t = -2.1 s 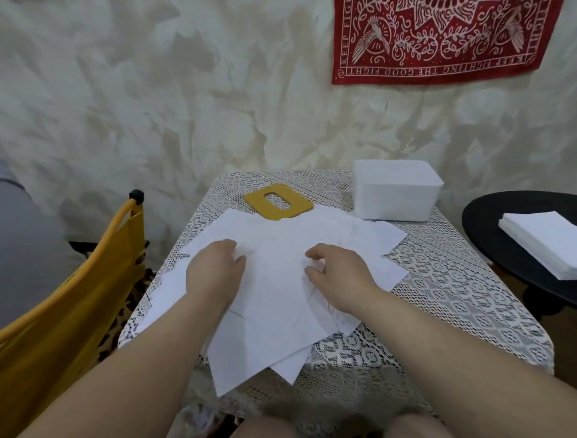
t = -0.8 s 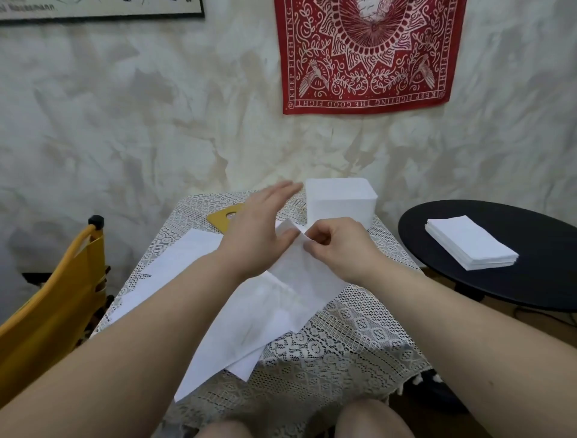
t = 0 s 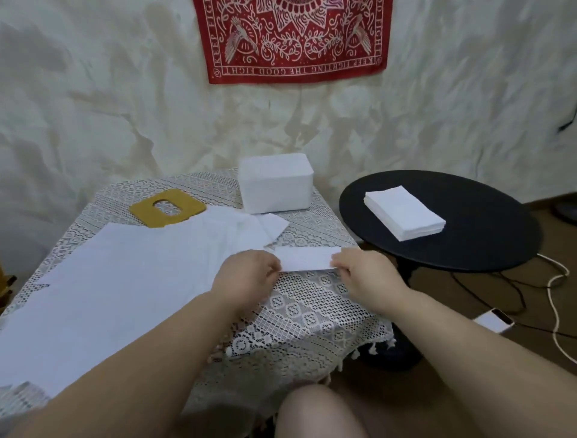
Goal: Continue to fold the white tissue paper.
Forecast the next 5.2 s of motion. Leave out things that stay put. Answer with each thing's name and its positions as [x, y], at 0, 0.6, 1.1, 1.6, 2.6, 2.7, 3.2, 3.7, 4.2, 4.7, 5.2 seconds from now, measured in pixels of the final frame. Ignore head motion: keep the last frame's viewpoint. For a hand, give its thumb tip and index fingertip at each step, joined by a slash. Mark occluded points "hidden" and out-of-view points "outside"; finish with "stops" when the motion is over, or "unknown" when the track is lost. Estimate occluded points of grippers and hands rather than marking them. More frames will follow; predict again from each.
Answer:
white tissue sheet: [307, 258] [301, 272] [301, 272] [301, 272] [301, 272] [301, 272] [301, 272] hidden hidden hidden hidden
white tissue sheet: hidden [225, 276] [195, 293] [219, 240] [255, 258] [258, 264] [294, 195] [307, 267] [304, 271] [287, 275] [287, 275]
left hand: [279, 266]/[281, 267] [221, 275]/[205, 239] [170, 278]/[168, 276] [196, 218]/[197, 202] [226, 238]/[230, 232] [226, 238]/[231, 231] [255, 205]/[260, 202] [273, 280]/[276, 272] [275, 281]/[280, 274] [277, 277]/[282, 270] [276, 279]/[283, 270]
right hand: [342, 267]/[336, 272] [270, 260]/[270, 250] [222, 273]/[215, 249] [252, 238]/[246, 237] [276, 254]/[277, 215] [287, 243]/[287, 238] [343, 193]/[341, 195] [344, 279]/[339, 275] [347, 286]/[343, 286] [310, 272]/[309, 245] [306, 280]/[311, 251]

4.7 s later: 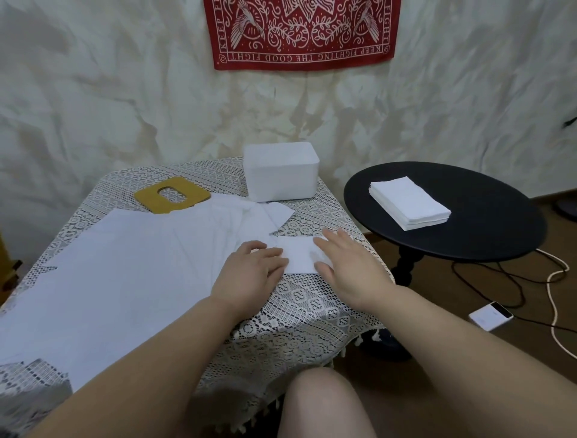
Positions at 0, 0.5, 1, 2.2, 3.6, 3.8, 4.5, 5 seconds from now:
white tissue sheet: hidden hidden hidden [224, 290] [196, 305] [226, 287] [312, 218] [316, 254]
left hand: [283, 264]/[288, 258] [283, 266]/[289, 259] [265, 258]/[261, 224] [170, 275]/[150, 250] [169, 276]/[167, 239] [205, 244]/[214, 225] [279, 231]/[281, 229] [291, 271]/[284, 260]
right hand: [317, 260]/[315, 234] [312, 267]/[317, 240] [288, 260]/[295, 226] [261, 251]/[258, 250] [219, 288]/[217, 290] [242, 264]/[237, 264] [356, 229]/[349, 225] [354, 273]/[351, 269]

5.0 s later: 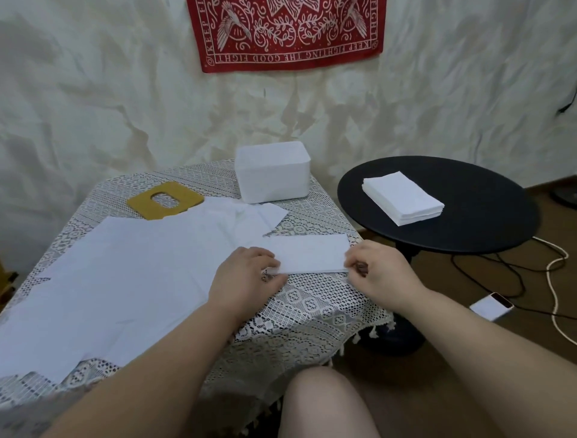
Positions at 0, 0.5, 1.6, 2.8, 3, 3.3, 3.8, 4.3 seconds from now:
left hand: [285, 271]/[278, 260] [285, 266]/[270, 245] [282, 267]/[273, 270] [279, 267]/[279, 261] [278, 265]/[278, 259] [277, 266]/[281, 262] [276, 262]/[279, 261] [128, 306]/[135, 280]
right hand: [348, 271]/[345, 267] [340, 268]/[350, 251] [347, 270]/[351, 273] [332, 267]/[335, 257] [332, 266]/[337, 260] [321, 266]/[316, 249] [316, 254]/[313, 242] [187, 309]/[185, 274]

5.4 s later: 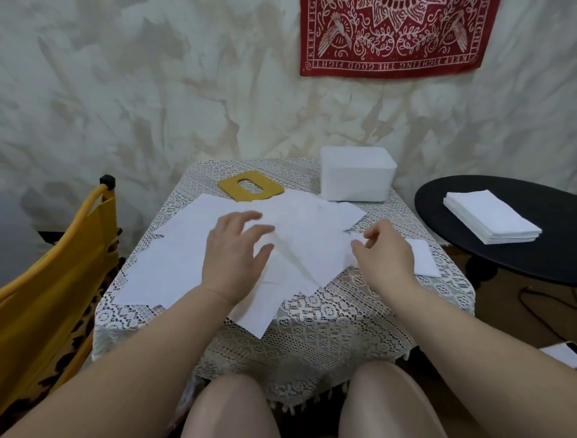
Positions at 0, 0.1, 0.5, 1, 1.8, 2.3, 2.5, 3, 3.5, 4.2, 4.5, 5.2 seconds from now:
white tissue sheet: [307, 253] [307, 253] [304, 258] [307, 256] [400, 247] [400, 252] [401, 252] [402, 252] [401, 251] [400, 256] stops
left hand: [271, 243]/[270, 228] [279, 255]/[282, 245] [291, 260]/[294, 250] [277, 233]/[280, 230] [361, 253]/[363, 249] [363, 263]/[357, 254] [372, 264]/[354, 240] [370, 261]/[352, 242] [368, 261]/[353, 244] [358, 256]/[364, 248] [359, 255]/[364, 249] [288, 290]/[288, 246]
right hand: [355, 236]/[362, 238] [340, 249]/[348, 251] [303, 269]/[310, 265] [335, 247]/[330, 249] [432, 263]/[424, 257] [426, 274]/[422, 266] [422, 275]/[429, 250] [418, 269]/[429, 254] [417, 268]/[429, 254] [416, 263]/[411, 264] [416, 264]/[411, 269] [318, 266]/[316, 242]

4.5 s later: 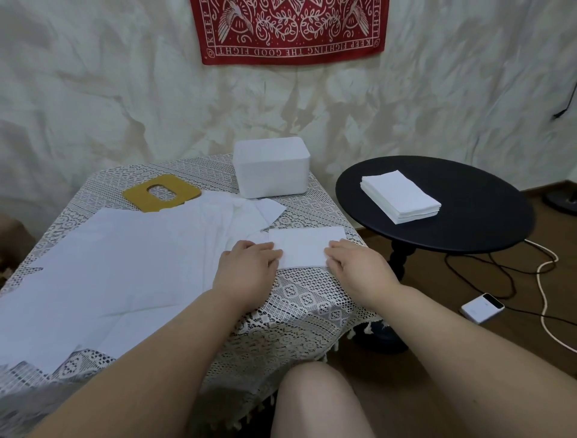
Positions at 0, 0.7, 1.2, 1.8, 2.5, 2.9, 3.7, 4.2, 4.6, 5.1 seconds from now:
white tissue sheet: hidden [208, 276] [193, 283] [245, 223] [264, 246] [286, 248] [309, 247] stops
left hand: [275, 256]/[283, 247] [195, 309]/[195, 258] [181, 273]/[186, 270] [215, 219]/[222, 189] [244, 208]/[250, 199] [253, 218]/[252, 221] [276, 260]/[278, 258] [289, 263]/[268, 242] [286, 261]/[270, 245] [284, 259]/[274, 256]
right hand: [331, 256]/[330, 260] [226, 276]/[225, 249] [208, 280]/[199, 243] [274, 201]/[277, 210] [287, 230]/[285, 232] [316, 227]/[315, 226] [346, 262]/[345, 261] [334, 265]/[345, 239] [338, 262]/[346, 245] [339, 261]/[347, 250]

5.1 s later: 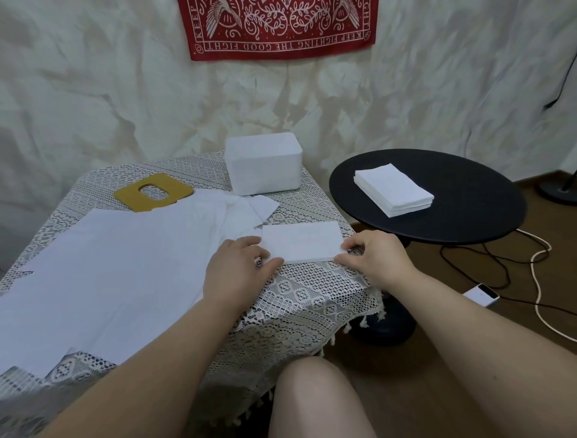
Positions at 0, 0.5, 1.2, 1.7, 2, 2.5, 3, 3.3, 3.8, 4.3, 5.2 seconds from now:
white tissue sheet: [303, 241] [291, 247] stops
white tissue sheet: hidden hidden hidden hidden [177, 287] [177, 287] [180, 299] [238, 277] [205, 265] [211, 268] [226, 238]
left hand: [277, 255]/[268, 253] [273, 256]/[281, 245] [274, 255]/[283, 244] [215, 264]/[200, 230] [192, 322]/[183, 255] [146, 289]/[155, 273] [161, 285]/[166, 265] [190, 274]/[199, 253] [160, 266]/[170, 240] [234, 299]/[228, 279] [202, 214]/[205, 210]
right hand: [333, 255]/[341, 244] [304, 266]/[310, 233] [303, 269]/[309, 234] [240, 271]/[245, 230] [208, 293]/[214, 247] [195, 293]/[197, 260] [216, 257]/[213, 257] [288, 237]/[286, 233] [255, 235]/[248, 224] [244, 266]/[232, 265] [268, 224]/[267, 225]

